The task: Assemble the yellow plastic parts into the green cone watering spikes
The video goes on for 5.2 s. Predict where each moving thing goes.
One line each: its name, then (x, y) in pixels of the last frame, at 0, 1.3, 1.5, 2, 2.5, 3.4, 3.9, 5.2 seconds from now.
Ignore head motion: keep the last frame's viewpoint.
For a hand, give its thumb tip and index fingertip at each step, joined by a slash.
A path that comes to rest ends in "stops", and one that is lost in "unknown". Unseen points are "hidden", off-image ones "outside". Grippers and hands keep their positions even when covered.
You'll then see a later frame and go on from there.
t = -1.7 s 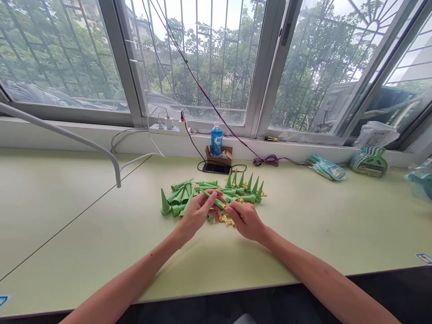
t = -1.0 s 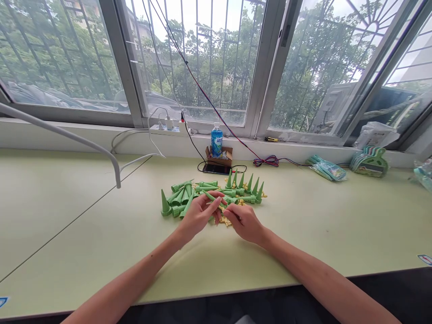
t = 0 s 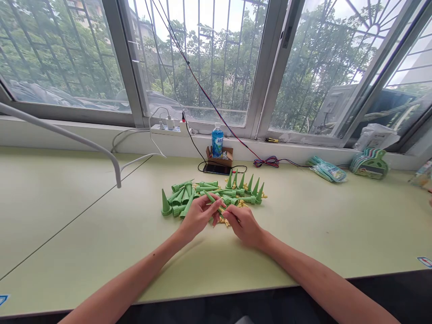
green cone watering spike: (216, 203) (218, 207) (217, 209) (217, 210) (209, 213) (211, 220) (215, 219) (217, 221)
left hand: (224, 201)/(221, 205) (220, 194)/(221, 205) (217, 192)/(220, 206) (217, 192)/(221, 207) (214, 189)/(215, 203) (218, 201)/(216, 201) (217, 201)/(216, 200) (221, 205)/(220, 211)
right hand: (225, 213)/(230, 224) (224, 213)/(229, 223) (224, 213)/(230, 225) (223, 215)/(228, 225) (230, 205)/(234, 216) (239, 193)/(239, 203) (236, 194)/(236, 200) (230, 207)/(231, 208)

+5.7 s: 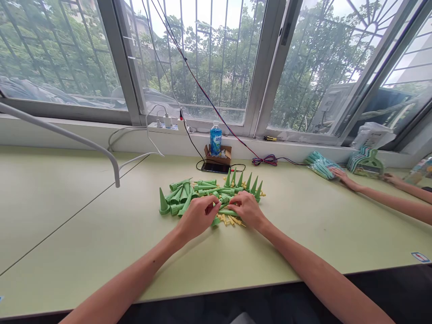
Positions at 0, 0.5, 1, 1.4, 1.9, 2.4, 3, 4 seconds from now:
green cone watering spike: (215, 219) (215, 212) (214, 214) (214, 215) (216, 209) (216, 202) (213, 197) (213, 194)
left hand: (220, 204)/(218, 211) (221, 209)/(217, 217) (223, 216)/(218, 217) (222, 220)/(217, 217) (224, 213)/(221, 209) (221, 205)/(220, 199) (220, 204)/(219, 194) (217, 202)/(221, 190)
right hand: (228, 205)/(228, 207) (228, 205)/(228, 208) (229, 204)/(230, 209) (230, 201)/(230, 205) (232, 194)/(231, 198) (231, 194)/(230, 197) stops

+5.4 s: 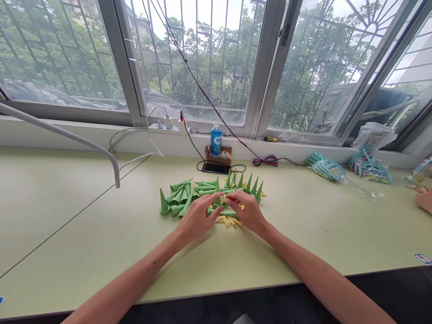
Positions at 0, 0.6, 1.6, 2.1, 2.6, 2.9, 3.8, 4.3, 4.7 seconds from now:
right hand: (228, 200)/(224, 200) (228, 202)/(225, 202) (228, 200)/(229, 208) (226, 203)/(225, 203) (227, 200)/(227, 207) (226, 203)/(226, 204) (225, 203)/(230, 210) stops

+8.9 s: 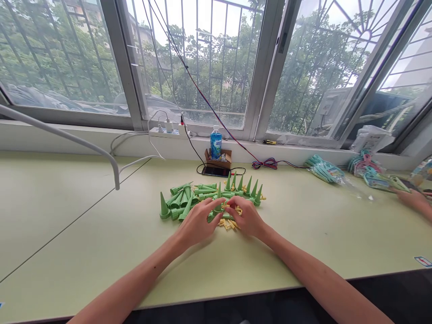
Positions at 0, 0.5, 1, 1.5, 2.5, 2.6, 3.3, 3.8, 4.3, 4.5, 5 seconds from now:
green cone watering spike: (219, 201) (219, 200) (220, 201) (220, 201) (219, 201) (219, 201) (220, 201) (220, 202) (219, 202) (220, 205) (220, 215)
left hand: (222, 213)/(228, 201) (222, 213)/(228, 202) (222, 213)/(227, 202) (222, 214)/(228, 202) (223, 214)/(227, 202) (222, 213)/(227, 202) (222, 214)/(227, 202) (222, 215)/(228, 203) (222, 213)/(227, 198) (222, 215)/(223, 191) (219, 225)/(226, 193)
right hand: (226, 207)/(227, 210) (227, 205)/(229, 214) (226, 208)/(228, 212) (226, 206)/(229, 216) (226, 207)/(229, 214) (225, 207)/(227, 211) (226, 207)/(230, 213) (226, 207)/(231, 214) (229, 202)/(231, 213) (231, 201)/(227, 203) (220, 222)/(219, 221)

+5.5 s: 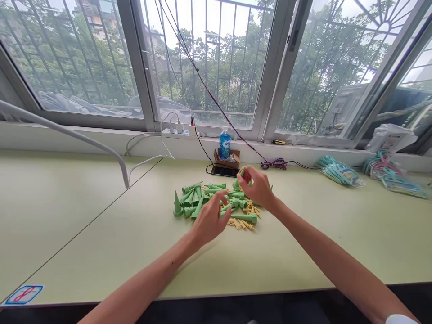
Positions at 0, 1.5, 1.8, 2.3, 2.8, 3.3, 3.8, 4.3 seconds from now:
green cone watering spike: (242, 174) (228, 182) (228, 182) (228, 183) (229, 183) (231, 175) stops
left hand: (229, 209)/(230, 197) (233, 221)/(240, 223) (234, 221)/(239, 224) (234, 221)/(239, 225) (234, 221)/(239, 226) (233, 222)/(237, 228) stops
right hand: (239, 177)/(240, 179) (230, 175)/(228, 177) (230, 174)/(228, 176) (232, 173)/(227, 176) (230, 173)/(228, 174) (217, 185)/(213, 185) stops

